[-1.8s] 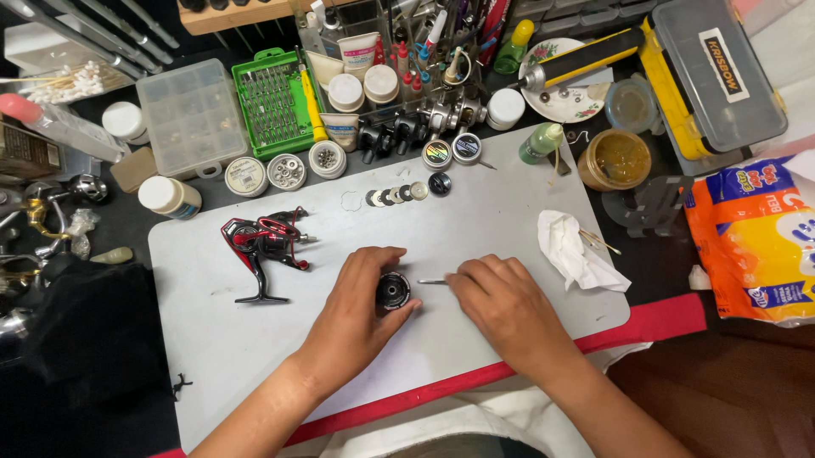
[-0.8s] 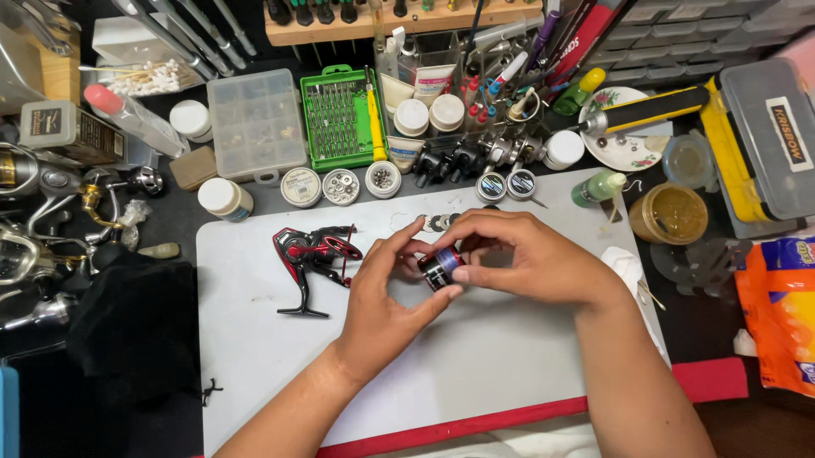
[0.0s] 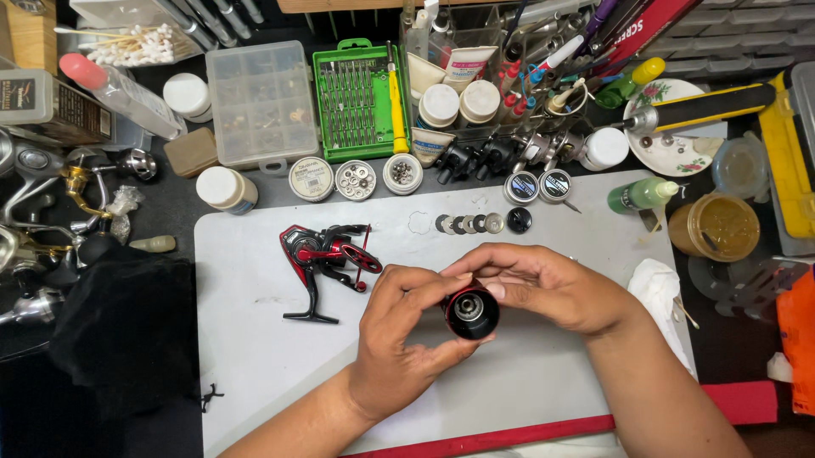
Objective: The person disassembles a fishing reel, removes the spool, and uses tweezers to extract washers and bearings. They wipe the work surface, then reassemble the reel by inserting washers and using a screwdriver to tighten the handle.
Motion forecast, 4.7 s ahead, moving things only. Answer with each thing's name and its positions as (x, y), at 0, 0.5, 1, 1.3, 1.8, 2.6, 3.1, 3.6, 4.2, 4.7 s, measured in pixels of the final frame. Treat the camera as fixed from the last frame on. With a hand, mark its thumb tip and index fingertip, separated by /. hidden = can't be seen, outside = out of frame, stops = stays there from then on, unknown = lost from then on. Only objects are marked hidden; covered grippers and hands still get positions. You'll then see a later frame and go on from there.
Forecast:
red and black reel spool: (471, 310) (468, 310) (511, 301) (538, 230) (419, 221) (409, 217) stops
black and red fishing reel body: (323, 256) (323, 256) (323, 256) (323, 256) (341, 252) (334, 257) (400, 286) (424, 292) (431, 297) (384, 273)
red reel handle with black knob: (353, 254) (353, 254) (353, 254) (353, 254) (355, 249) (352, 256) (350, 263) (387, 264) (401, 267) (305, 264)
small metal ring washer: hidden hidden hidden hidden hidden hidden hidden hidden (480, 287) (457, 253)
left hand: (489, 331)/(460, 281) (487, 339)/(459, 281) (501, 367)/(468, 283) (452, 370)/(449, 357) (388, 292)/(333, 210) (358, 304)/(335, 221) (439, 354)/(428, 265) (464, 342)/(451, 279) (469, 341)/(453, 287) (393, 331)/(396, 228)
right hand: (490, 288)/(449, 274) (494, 291)/(455, 279) (536, 308)/(507, 269) (559, 251)/(554, 197) (423, 248)/(409, 201) (441, 228)/(432, 184) (476, 296)/(469, 276) (479, 307)/(475, 277) (474, 294)/(474, 280) (457, 266)/(457, 251)

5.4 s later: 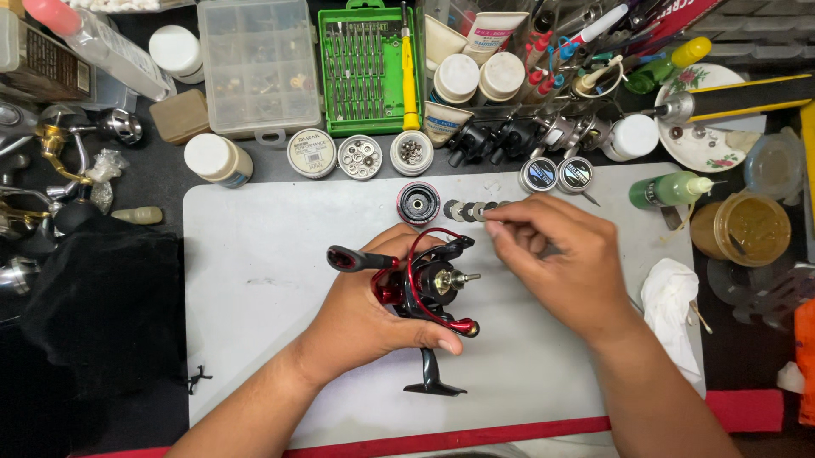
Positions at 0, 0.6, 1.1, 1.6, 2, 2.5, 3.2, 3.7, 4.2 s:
black and red fishing reel body: (420, 285) (431, 291) (433, 294) (467, 305) (417, 271) (415, 288) (363, 256) (407, 293) (391, 279)
red reel handle with black knob: (372, 261) (400, 283) (405, 286) (437, 357) (487, 313) (500, 321) (442, 378) (498, 304) (468, 408)
left hand: (462, 350)/(449, 266) (468, 358)/(452, 263) (471, 359)/(459, 268) (455, 308)/(478, 274) (442, 285)/(401, 257) (436, 291)/(405, 257) (400, 265)/(366, 230) (440, 310)/(414, 264) (420, 293)/(403, 258)
right hand: (491, 226)/(488, 221) (485, 299)/(491, 284) (486, 299)/(491, 288) (503, 275)/(499, 261) (464, 330)/(462, 293) (484, 289)/(464, 306) (450, 364)/(491, 369) (509, 281)/(506, 285) (467, 406)/(485, 418)

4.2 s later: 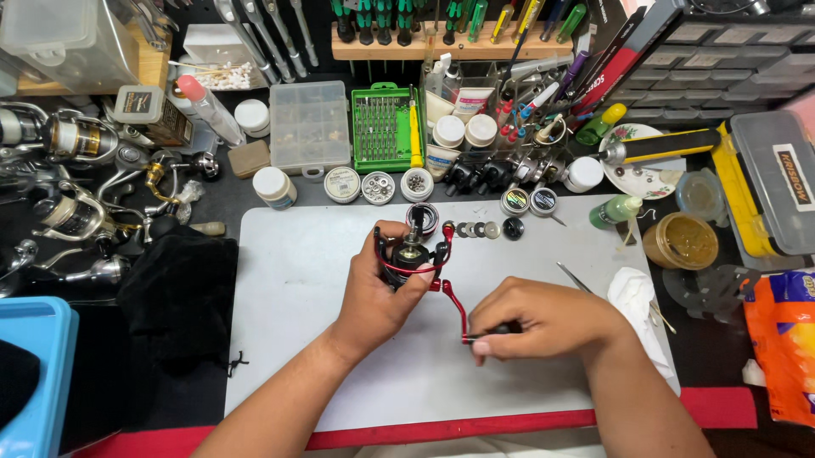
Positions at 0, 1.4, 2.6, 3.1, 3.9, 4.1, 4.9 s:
black and red fishing reel body: (407, 258) (409, 260) (286, 230) (333, 245) (452, 311) (445, 312) (443, 314)
red reel handle with black knob: (463, 323) (493, 267) hidden hidden (376, 220) stops
left hand: (429, 266)/(416, 245) (435, 273)/(423, 252) (274, 224)/(288, 206) (332, 249)/(342, 216) (479, 320)/(472, 297) (476, 322)/(468, 298) (472, 327)/(462, 300)
right hand: (465, 348)/(480, 364) (517, 249)/(518, 286) (367, 244)/(360, 245) (388, 257)/(392, 258) (488, 313)/(497, 300) (485, 316)/(492, 303) (480, 317)/(486, 309)

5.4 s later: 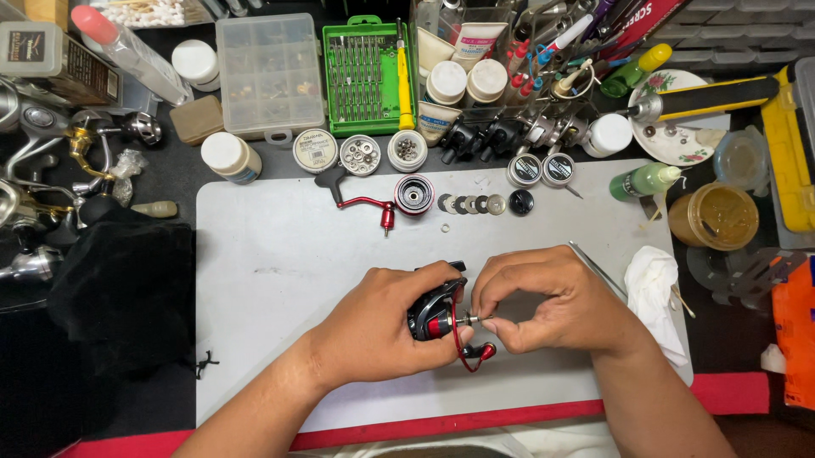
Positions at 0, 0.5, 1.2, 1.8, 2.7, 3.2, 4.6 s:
black and red fishing reel body: (436, 317) (439, 321) (436, 315) (436, 316) (439, 320) (431, 307) (428, 301)
left hand: (466, 335)/(459, 295) (465, 345)/(456, 315) (463, 337)/(454, 305) (460, 340)/(452, 314) (462, 343)/(450, 321) (455, 327)/(449, 281) (454, 316)/(434, 286)
right hand: (484, 319)/(487, 316) (487, 330)/(490, 324) (479, 324)/(485, 312) (478, 325)/(489, 323) (482, 331)/(495, 328) (482, 324)/(484, 299) (473, 308)/(471, 294)

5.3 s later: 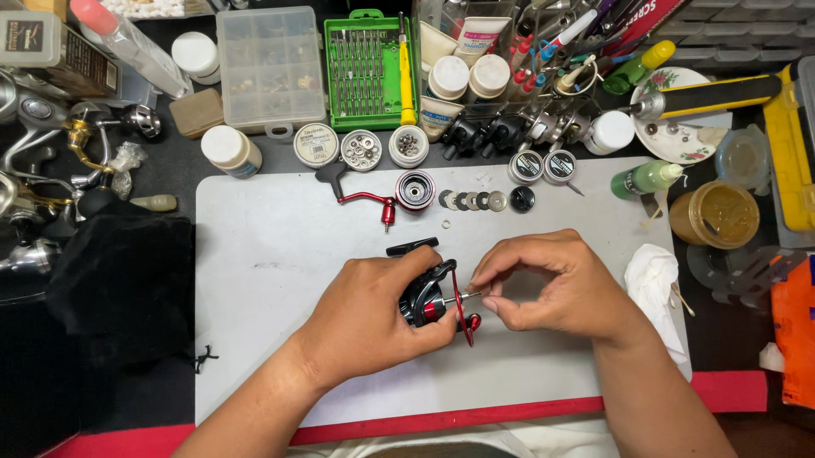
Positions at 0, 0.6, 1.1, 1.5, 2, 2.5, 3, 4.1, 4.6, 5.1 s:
black and red fishing reel body: (428, 296) (430, 297) (427, 298) (413, 287) (392, 264) (391, 264) (405, 268) (422, 271) stops
tiny retaining ring: hidden (484, 292) (487, 290) (484, 258) (456, 225) stops
small metal bearing: hidden hidden hidden hidden hidden hidden hidden (484, 261) (489, 232) (464, 222)
left hand: (451, 312)/(434, 283) (454, 313)/(436, 283) (452, 313)/(436, 279) (438, 303)/(423, 267) (428, 271)/(403, 243) (430, 273)/(400, 251) (440, 278)/(414, 249) (452, 283)/(430, 254) stops
right hand: (484, 299)/(479, 285) (485, 295)/(490, 296) (485, 289)/(496, 288) (488, 259)/(492, 251) (464, 233)/(456, 224) (463, 235)/(454, 222) (473, 230)/(472, 223) (484, 267)/(488, 258) (490, 243)/(491, 230) (468, 230)/(464, 222)

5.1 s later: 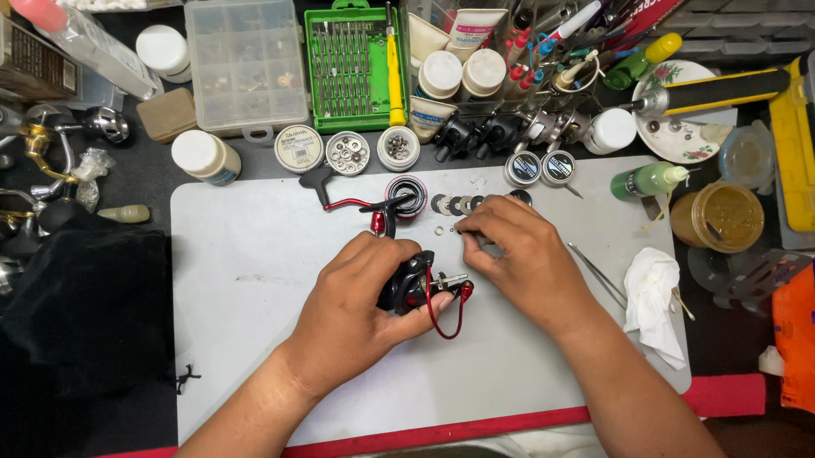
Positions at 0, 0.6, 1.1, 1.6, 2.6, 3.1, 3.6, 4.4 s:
black and red fishing reel body: (410, 285) (423, 295) (426, 293) (426, 292) (429, 312) stops
left hand: (446, 299)/(421, 263) (464, 347)/(437, 274) (464, 339)/(436, 272) (464, 336)/(436, 267) (462, 365)/(450, 297) (458, 374)/(452, 301) stops
right hand: (463, 237)/(459, 228) (455, 305)/(455, 274) (453, 296)/(458, 285) (451, 296)/(456, 281) (489, 328)/(457, 312) (493, 334)/(460, 317) (494, 335)/(472, 324) (490, 331)/(467, 315)

